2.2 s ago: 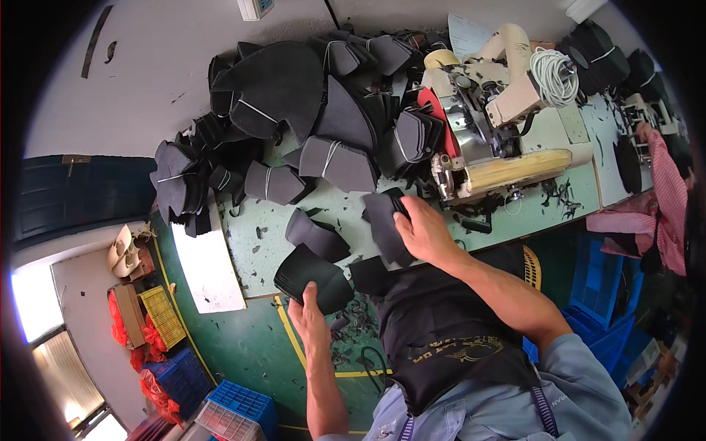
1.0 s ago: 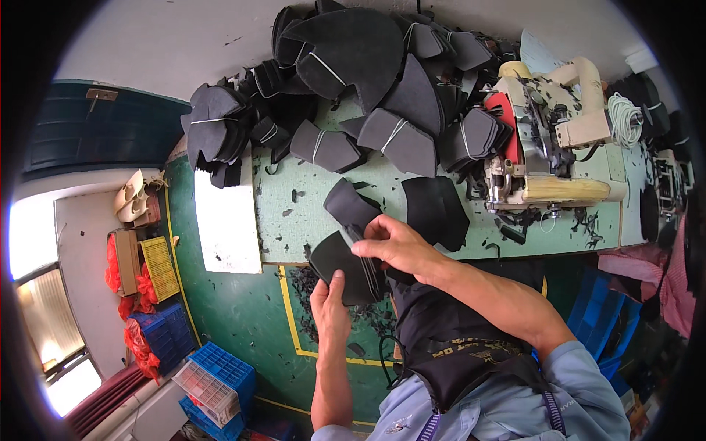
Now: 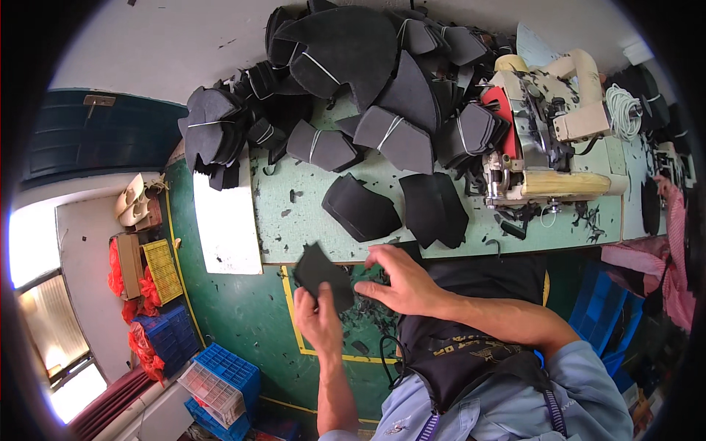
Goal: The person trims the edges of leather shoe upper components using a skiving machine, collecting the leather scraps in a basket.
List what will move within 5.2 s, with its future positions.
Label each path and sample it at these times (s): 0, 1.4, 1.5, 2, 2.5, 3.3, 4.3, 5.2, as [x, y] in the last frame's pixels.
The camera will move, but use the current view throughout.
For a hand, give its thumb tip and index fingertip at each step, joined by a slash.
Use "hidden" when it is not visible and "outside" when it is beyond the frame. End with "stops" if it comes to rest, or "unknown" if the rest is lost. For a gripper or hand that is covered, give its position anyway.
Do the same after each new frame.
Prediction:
stack of black leather shoe pieces: [434, 209] [434, 210] [427, 204] [417, 205] [433, 246] [505, 300] [527, 195] [537, 193]
handful of black leather shoe pieces: [323, 278] [339, 227] hidden hidden hidden hidden hidden hidden
left hand: [326, 285]/[325, 281] [338, 222]/[335, 213] [342, 217]/[325, 212] [380, 288]/[371, 271] [422, 267]/[420, 232] [488, 276]/[475, 251] [507, 164]/[492, 154] [514, 162]/[500, 158]
right hand: [359, 292]/[369, 263] [455, 209]/[461, 203] [439, 208]/[455, 192] [418, 217]/[443, 196] [453, 268]/[440, 241] [515, 313]/[508, 283] [542, 219]/[538, 201] [551, 217]/[546, 199]

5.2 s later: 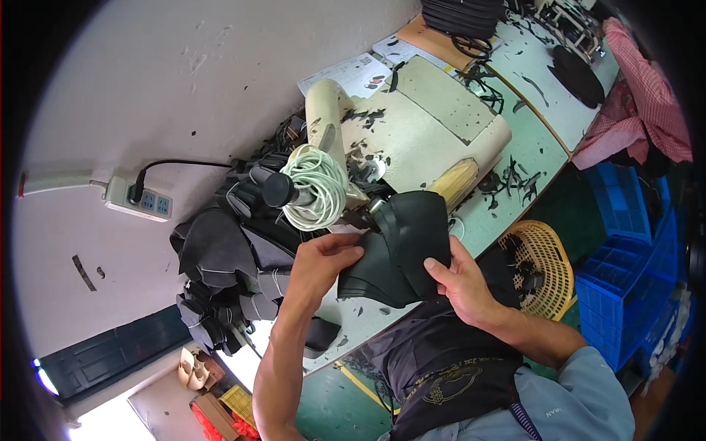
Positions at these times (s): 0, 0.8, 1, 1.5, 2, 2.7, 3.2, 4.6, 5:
stack of black leather shoe pieces: [397, 250] [406, 242] [408, 241] [422, 231] [411, 334] [365, 336] [366, 286] [399, 261] [410, 254]
left hand: [361, 242]/[358, 238] [362, 238]/[355, 237] [361, 241]/[355, 233] [364, 234]/[358, 231] [411, 348]/[395, 319] [346, 319]/[333, 305] [356, 250]/[347, 247] [365, 241]/[363, 231] [369, 240]/[368, 232]
right hand: [427, 259]/[423, 236] [434, 250]/[430, 228] [434, 248]/[430, 226] [440, 249]/[439, 222] [431, 329]/[425, 291] [386, 348]/[376, 330] [378, 293]/[369, 285] [411, 269]/[410, 239] [421, 264]/[422, 235]

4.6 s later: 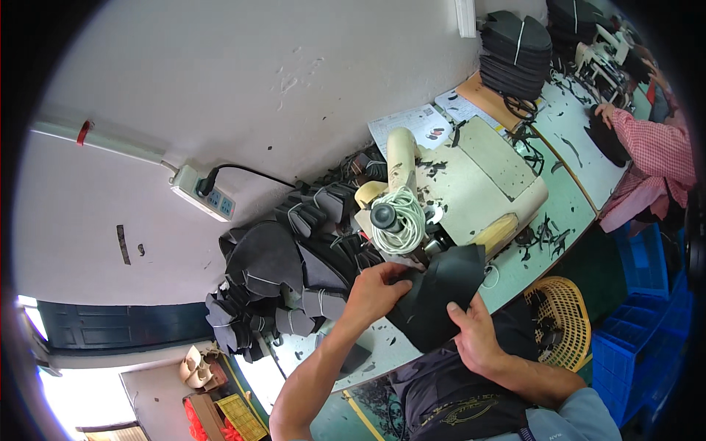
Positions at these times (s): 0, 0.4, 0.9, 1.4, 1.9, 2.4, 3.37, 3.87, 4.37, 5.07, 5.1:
stack of black leather shoe pieces: [438, 298] [448, 293] [436, 305] [443, 295] [441, 292] [437, 292] [444, 295] [464, 286] [482, 358] [456, 414] [456, 414]
left hand: [411, 276]/[409, 267] [415, 276]/[413, 269] [416, 273]/[408, 272] [406, 278]/[406, 271] [403, 273]/[400, 274] [400, 273]/[397, 273] [404, 272]/[401, 272] [414, 278]/[413, 272] [448, 394]/[475, 348] [447, 413]/[448, 382] [445, 410]/[447, 380]
right hand: [449, 306]/[450, 279] [457, 302]/[461, 277] [445, 316]/[449, 292] [454, 306]/[456, 286] [449, 307]/[450, 303] [444, 309]/[444, 298] [451, 317]/[451, 304] [465, 311]/[466, 295] [448, 352]/[430, 337] [463, 413]/[450, 392] [462, 411]/[449, 390]

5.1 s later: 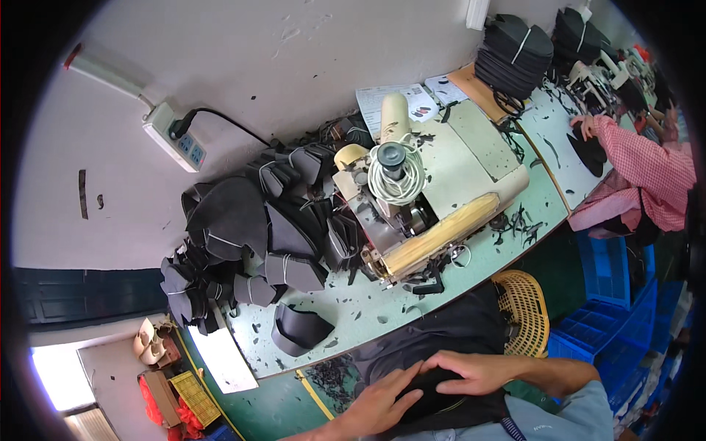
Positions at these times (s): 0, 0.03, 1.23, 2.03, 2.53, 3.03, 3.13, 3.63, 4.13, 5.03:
stack of black leather shoe pieces: [431, 394] [431, 394] [385, 265] [392, 261] [391, 258] [392, 258] [396, 260] [403, 259] [405, 255] [464, 228]
left hand: [422, 392]/[420, 360] [420, 389]/[419, 357] [367, 252]/[368, 253] [376, 249]/[378, 245] [372, 253]/[370, 249] [369, 256]/[367, 247] [375, 248]/[371, 243] [380, 246]/[377, 246] [380, 245]/[376, 245] [279, 319]/[286, 324]
right hand: [439, 392]/[423, 370] [438, 390]/[422, 367] [455, 235]/[441, 217] [451, 223]/[428, 220] [459, 223]/[439, 217] [466, 222]/[443, 216] [460, 223]/[442, 216] [457, 222]/[437, 218] [452, 227]/[428, 219] [494, 235]/[486, 228]

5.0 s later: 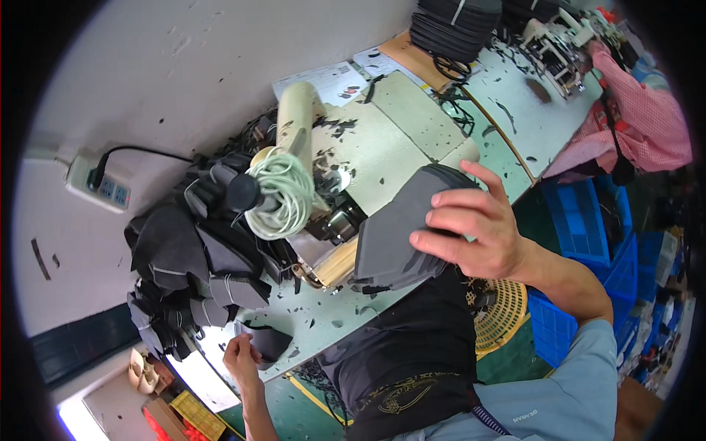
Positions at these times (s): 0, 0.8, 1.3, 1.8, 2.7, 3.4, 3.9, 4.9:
stack of black leather shoe pieces: [406, 229] [429, 142] stops
stack of black leather shoe pieces: [265, 344] [265, 338] [256, 338] [287, 343] [294, 360] [344, 293] [352, 272] [363, 264]
left hand: [243, 333]/[251, 336] [260, 355]/[262, 358] [277, 338]/[266, 338] [296, 355]/[282, 338] [261, 334]/[279, 299] [322, 255]/[313, 254] [322, 256]/[314, 243] [321, 252]/[316, 248]
right hand: [443, 235]/[430, 230] [294, 334]/[284, 315] [282, 337]/[278, 318] [314, 328]/[281, 300] [318, 349]/[307, 333] [359, 291]/[349, 274] [374, 280]/[368, 255] [385, 277]/[381, 249]

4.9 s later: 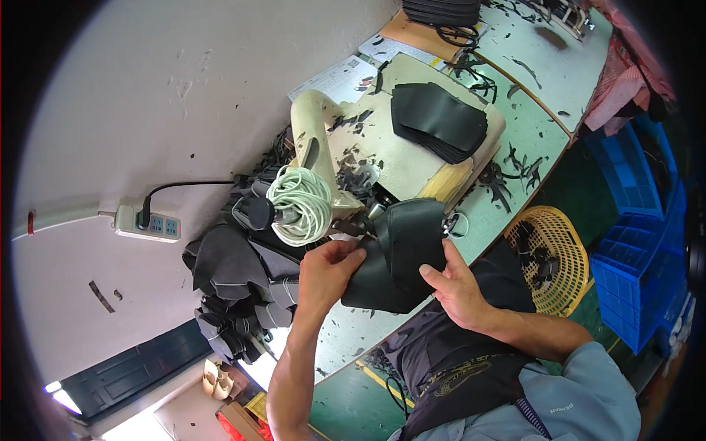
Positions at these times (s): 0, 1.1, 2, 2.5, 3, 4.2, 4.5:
stack of black leather shoe pieces: [395, 257] [404, 254] [409, 284] [423, 367] [388, 278] [401, 258] [406, 251]
left hand: [362, 248]/[358, 245] [360, 243]/[355, 244] [405, 310]/[386, 277] [401, 375]/[397, 352] [361, 255]/[362, 256] [364, 253]/[360, 253] [369, 255]/[367, 247]
right hand: [425, 265]/[419, 237] [435, 267]/[429, 232] [421, 316]/[418, 267] [439, 378]/[420, 357] [412, 262]/[410, 260] [439, 245]/[438, 221] [445, 242]/[444, 220]

